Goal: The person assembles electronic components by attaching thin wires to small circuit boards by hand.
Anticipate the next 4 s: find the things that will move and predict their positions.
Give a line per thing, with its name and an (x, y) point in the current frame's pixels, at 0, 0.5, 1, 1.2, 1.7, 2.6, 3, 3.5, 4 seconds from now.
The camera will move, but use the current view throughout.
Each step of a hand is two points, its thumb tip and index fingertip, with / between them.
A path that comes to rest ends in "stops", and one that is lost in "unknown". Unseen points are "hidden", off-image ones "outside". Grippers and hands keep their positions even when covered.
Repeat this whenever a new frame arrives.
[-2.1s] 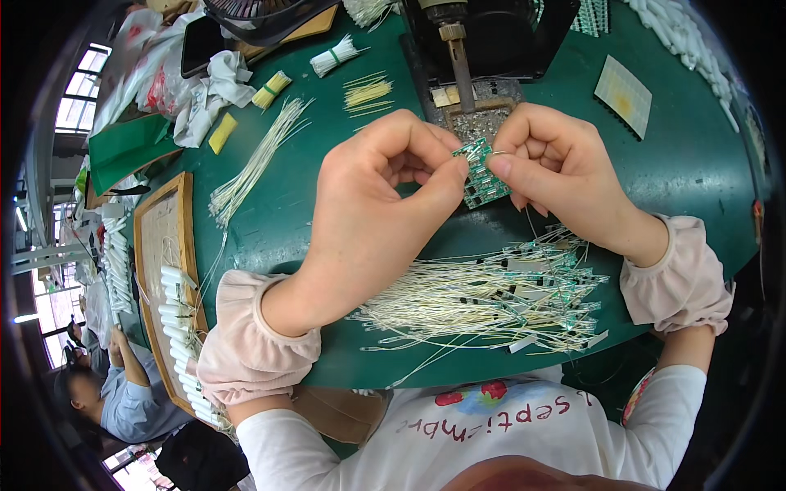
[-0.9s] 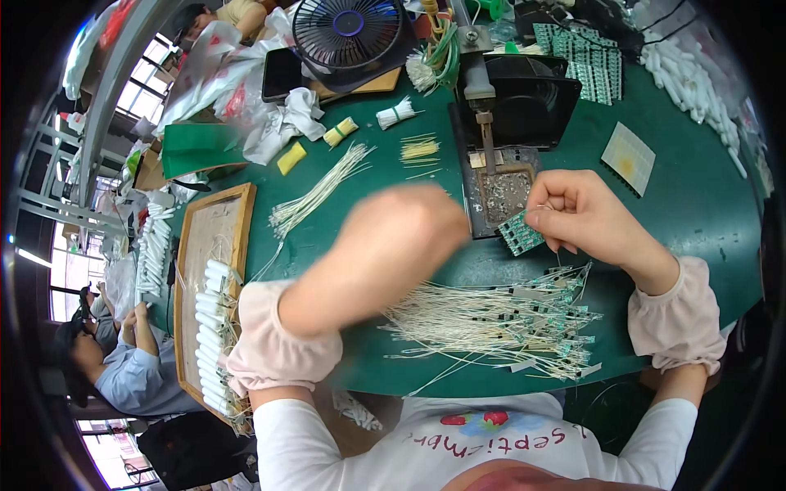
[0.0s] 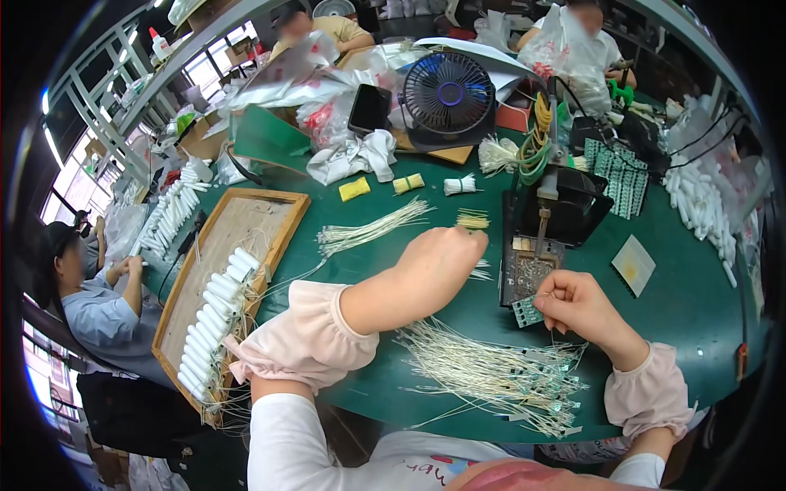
small green circuit board: (527, 312) (529, 307) (525, 308) (526, 311) (525, 308) (532, 276) (532, 276) (529, 277) (511, 302)
thin silver solder wire: (551, 335) (544, 337) (539, 336) (539, 339) (543, 332) (553, 317) (551, 318) (554, 318) (528, 294)
left hand: (461, 259)/(468, 254) (510, 313)/(513, 306) (512, 308)/(510, 303) (510, 312)/(511, 308) (508, 306)/(509, 303) (521, 276)/(518, 273) (520, 276)/(518, 273) (517, 277)/(513, 274) (503, 300)/(503, 297)
right hand: (538, 303)/(542, 308) (537, 304)/(539, 307) (536, 308)/(539, 310) (533, 309)/(537, 312) (536, 300)/(542, 303) (548, 267)/(550, 273) (548, 268)/(550, 272) (553, 268)/(553, 270) (522, 305)/(522, 305)

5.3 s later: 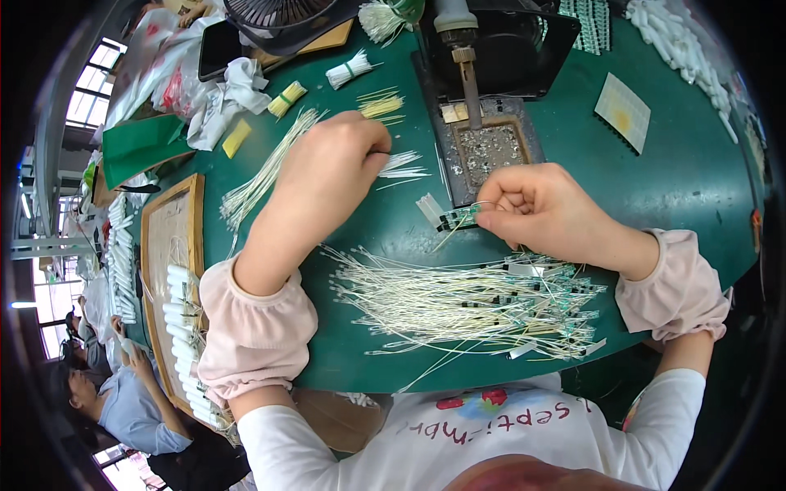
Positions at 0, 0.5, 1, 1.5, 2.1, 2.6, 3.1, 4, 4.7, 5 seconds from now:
small green circuit board: (461, 217) (463, 216) (459, 214) (466, 205) (474, 205) (480, 206) (484, 202) (484, 157) (480, 160) (488, 157)
thin silver solder wire: (486, 204) (489, 202) (488, 198) (487, 194) (487, 193) (501, 196) (506, 190) (532, 219) stops
short yellow wire: (447, 236) (450, 235) (447, 231) (451, 224) (451, 226) hidden hidden (451, 191) (448, 194) (455, 190)
left hand: (377, 155)/(378, 144) (388, 161)/(387, 153) (385, 156)/(386, 148) (433, 209)/(437, 199) (453, 205)/(450, 197) (466, 222)/(461, 215) (470, 207)/(457, 203) (476, 157)/(461, 149) (472, 163)/(458, 156) (477, 167)/(463, 159)
right hand: (485, 222)/(493, 223) (486, 217)/(493, 222) (483, 220)/(487, 220) (489, 215)/(492, 219) (493, 213)/(495, 212) (492, 223)/(497, 217) (494, 215)/(500, 210) (509, 139)/(516, 138) (506, 137)/(517, 137) (505, 141)/(512, 142)

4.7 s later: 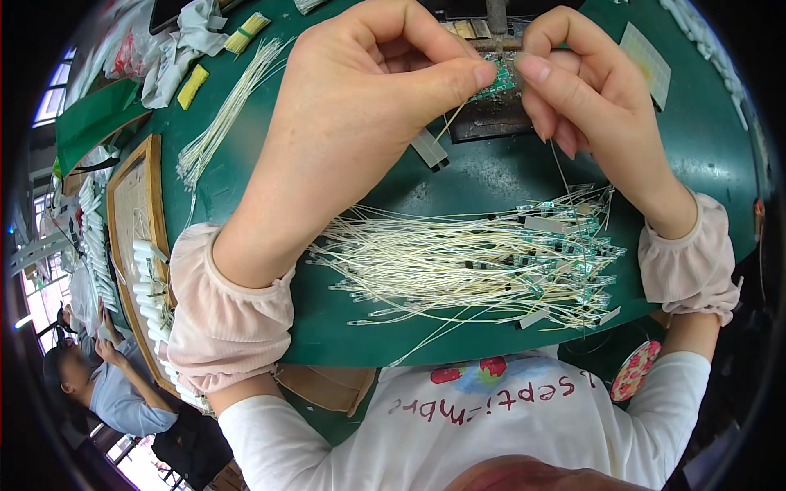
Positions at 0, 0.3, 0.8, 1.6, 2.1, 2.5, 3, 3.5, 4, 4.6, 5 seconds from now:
small green circuit board: (496, 79) (508, 74) (497, 95) (505, 116) (493, 82) (499, 74) (491, 86) (494, 79) (488, 70) (492, 106) (485, 115)
thin silver solder wire: (558, 162) (559, 163) (558, 175) (560, 179) (553, 164) (552, 161) (550, 166) (548, 163) (555, 161) (550, 180) (546, 181)
short yellow wire: (452, 119) (463, 113) (448, 135) (456, 150) (456, 119) (459, 115) (453, 126) (457, 118) (453, 115) (452, 150) (461, 144)
left hand: (487, 80)/(469, 69) (498, 82)/(478, 70) (486, 86)/(467, 75) (485, 107)/(472, 97) (475, 82)/(470, 73) (480, 75)/(469, 67) (475, 91)/(469, 82) (477, 76)/(468, 72) (473, 72)/(463, 65) (479, 110)/(470, 96) (426, 75)/(416, 64)
right hand: (530, 55)/(542, 58) (528, 59)/(534, 63) (517, 92)/(515, 99) (519, 109)/(519, 117) (528, 68)/(533, 76) (530, 65)/(533, 73) (519, 82)/(515, 89) (528, 64)/(529, 76) (535, 56)/(539, 69) (515, 103)/(512, 110) (513, 115)/(512, 117)

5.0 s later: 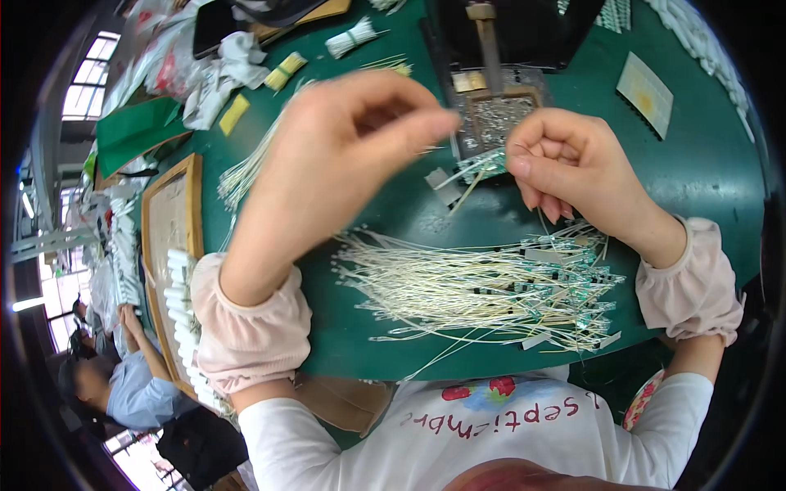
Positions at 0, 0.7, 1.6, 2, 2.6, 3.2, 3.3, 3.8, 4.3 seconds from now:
small green circuit board: (489, 164) (482, 186) (482, 186) (479, 188) (482, 166) (486, 159) (486, 158) (489, 147) (495, 131)
thin silver solder wire: (543, 223) (539, 235) (545, 243) (543, 244) (543, 232) (548, 219) (548, 217) (553, 203) (559, 194)
short yellow wire: (468, 191) (468, 210) (466, 208) (465, 210) (464, 188) (469, 185) (468, 185) (476, 178) (483, 163)
short white wire: (458, 174) (460, 197) (459, 194) (457, 196) (455, 172) (463, 166) (461, 167) (463, 164) (469, 149)
long white wire pair with LED: hidden hidden (288, 230) (284, 236) (325, 229) (388, 219) (390, 215) (389, 206) (394, 195)
left hand: (436, 133)/(429, 120) (248, 137)/(241, 133) (331, 151)/(303, 154) (330, 145)/(315, 143) (455, 152)/(438, 149) (474, 148)/(467, 149) (470, 144)/(464, 146) (470, 127)/(471, 136) (465, 113)/(466, 119)
right hand: (513, 164)/(513, 166) (511, 181)/(515, 183) (508, 183)/(508, 184) (506, 185)/(509, 186) (507, 166)/(511, 169) (511, 160)/(511, 155) (512, 157)/(511, 153) (519, 143)/(517, 135) (524, 127)/(520, 122)

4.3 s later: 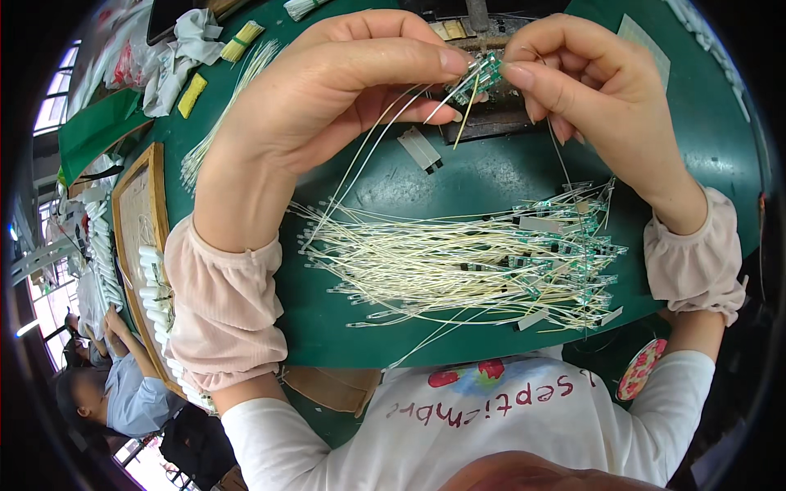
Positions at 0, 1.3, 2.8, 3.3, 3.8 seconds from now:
small green circuit board: (479, 77) (483, 78) (475, 89) (480, 94) (487, 91)
thin silver solder wire: (558, 150) (561, 151) hidden (550, 166) (553, 166)
short yellow wire: (467, 114) (466, 113) (455, 125) (458, 132) (480, 139)
short white wire: (448, 98) (448, 98) (432, 114) (444, 122) (456, 131)
long white wire pair with LED: (360, 156) (358, 156) (310, 217) hidden hidden
left hand: (442, 56)/(444, 63) (454, 57)/(459, 60) (465, 91)/(450, 79) (469, 98)/(454, 92) (479, 98)/(464, 95)

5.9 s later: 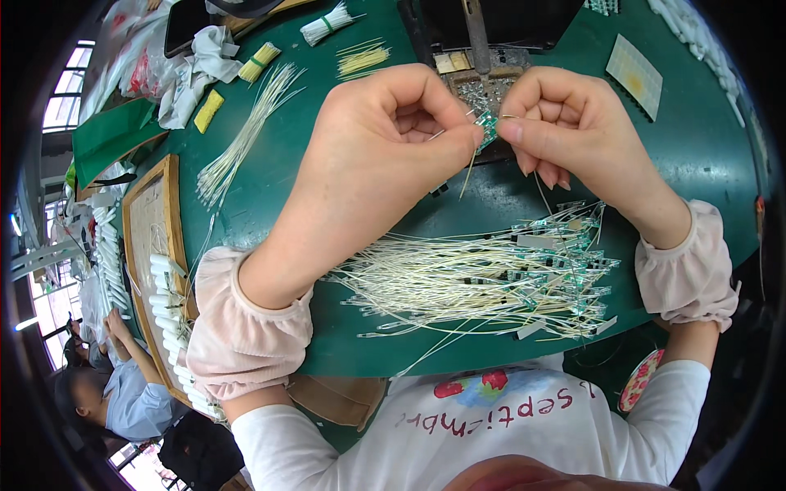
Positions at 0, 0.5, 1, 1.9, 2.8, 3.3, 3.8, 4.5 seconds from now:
small green circuit board: (485, 130) (483, 130) (483, 124) (482, 111) (483, 119) (492, 140) (569, 114) (567, 155)
thin silver solder wire: (542, 194) (545, 194) (545, 189) (544, 181) (542, 191) (546, 207) (635, 226) (625, 222)
short yellow wire: (468, 173) (473, 162) (471, 157) (468, 147) (469, 153) (476, 185) hidden hidden
short white wire: (450, 152) (452, 156) (452, 147) (452, 132) (452, 140) (478, 135) hidden hidden
long white wire pair with LED: (437, 133) (425, 145) (413, 157) (438, 135) hidden hidden hidden hidden
left hand: (470, 140)/(457, 136) (460, 134)/(456, 123) (443, 119)/(438, 100) (467, 98)/(460, 95) (470, 108)/(458, 102) (471, 160)/(462, 150) (493, 269)/(497, 260) (212, 92)/(213, 90)

